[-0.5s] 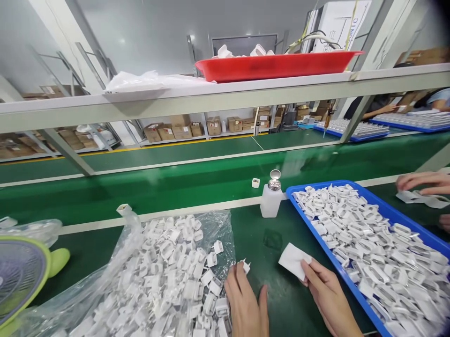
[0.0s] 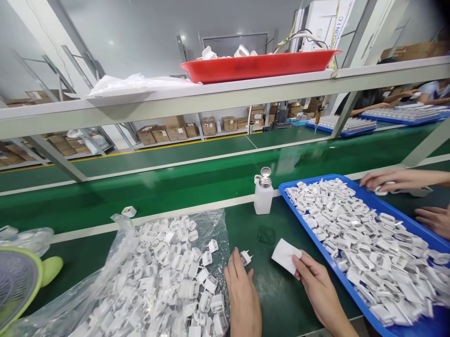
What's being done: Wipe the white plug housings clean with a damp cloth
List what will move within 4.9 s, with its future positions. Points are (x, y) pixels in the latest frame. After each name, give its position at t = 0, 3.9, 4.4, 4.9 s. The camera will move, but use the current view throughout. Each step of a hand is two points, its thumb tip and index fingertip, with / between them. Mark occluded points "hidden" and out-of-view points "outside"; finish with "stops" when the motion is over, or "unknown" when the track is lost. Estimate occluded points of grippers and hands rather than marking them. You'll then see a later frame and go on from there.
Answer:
white wiping cloth: (285, 256) outside outside outside
white plug housing: (245, 257) outside outside outside
left hand: (244, 270)/(242, 250) outside outside outside
right hand: (294, 257)/(293, 269) outside outside outside

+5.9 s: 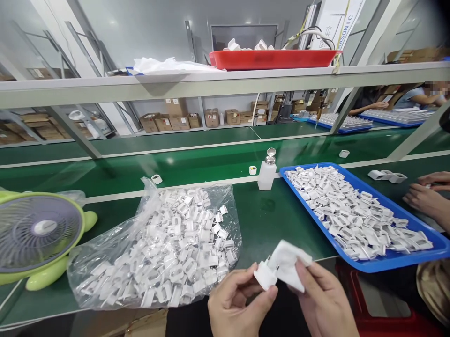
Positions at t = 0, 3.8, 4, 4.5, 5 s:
white wiping cloth: (290, 263) hidden hidden hidden (275, 252)
white plug housing: (265, 275) hidden (261, 267) (260, 260) (265, 260)

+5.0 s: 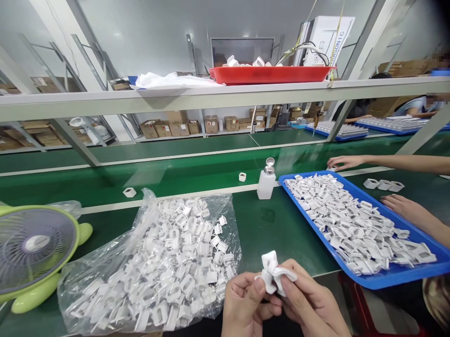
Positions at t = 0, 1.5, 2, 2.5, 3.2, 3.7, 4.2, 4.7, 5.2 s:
white wiping cloth: (277, 271) hidden (301, 271) (324, 274) (279, 259) (269, 243) (302, 264) (300, 282) (279, 263)
white plug housing: (223, 220) (228, 221) hidden hidden (273, 248) (265, 250) (281, 252) (289, 270) (273, 261)
left hand: (265, 279)/(271, 284) (230, 238)/(239, 231) (235, 219)/(231, 215) unknown

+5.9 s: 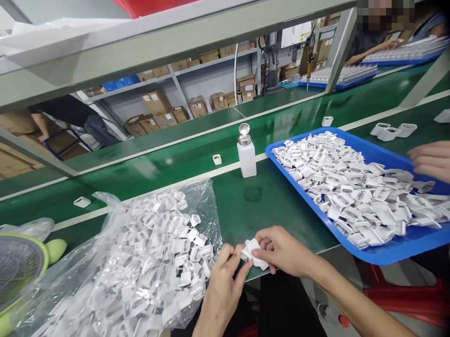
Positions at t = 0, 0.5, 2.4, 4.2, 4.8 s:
white wiping cloth: (257, 254) (258, 260) (290, 179) (276, 156) (274, 214)
left hand: (247, 258)/(250, 248) (247, 259)/(249, 250) (251, 152)/(244, 147) unknown
right hand: (253, 251)/(264, 256) (254, 256)/(264, 264) (286, 170)/(288, 178) (271, 151)/(270, 151) (277, 205)/(270, 209)

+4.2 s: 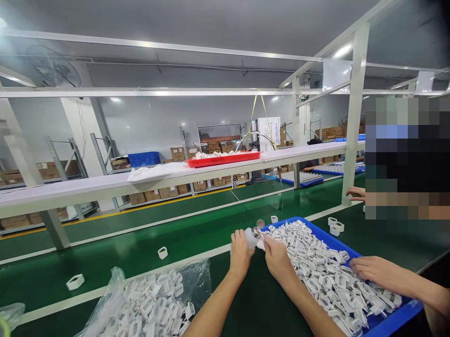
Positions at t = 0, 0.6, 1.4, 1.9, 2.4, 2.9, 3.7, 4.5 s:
white wiping cloth: (262, 242) (267, 298) outside outside outside outside stops
right hand: (258, 239)/(258, 238) (267, 287)/(263, 293) outside outside outside outside outside outside

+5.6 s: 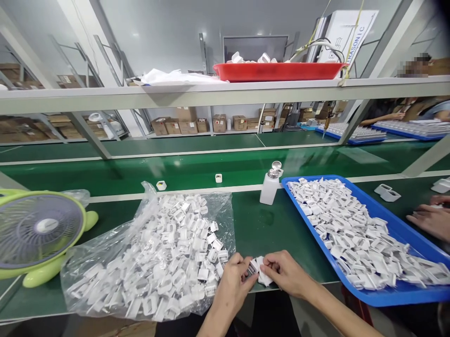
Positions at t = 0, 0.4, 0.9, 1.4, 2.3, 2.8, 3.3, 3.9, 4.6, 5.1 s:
right hand: (259, 269)/(272, 278) (257, 269)/(270, 278) (257, 268)/(270, 277) (260, 262)/(272, 272) (262, 269)/(272, 275) (261, 274)/(272, 282) (260, 274)/(272, 283) (261, 266)/(274, 277) (249, 261)/(261, 271) (249, 260)/(259, 270)

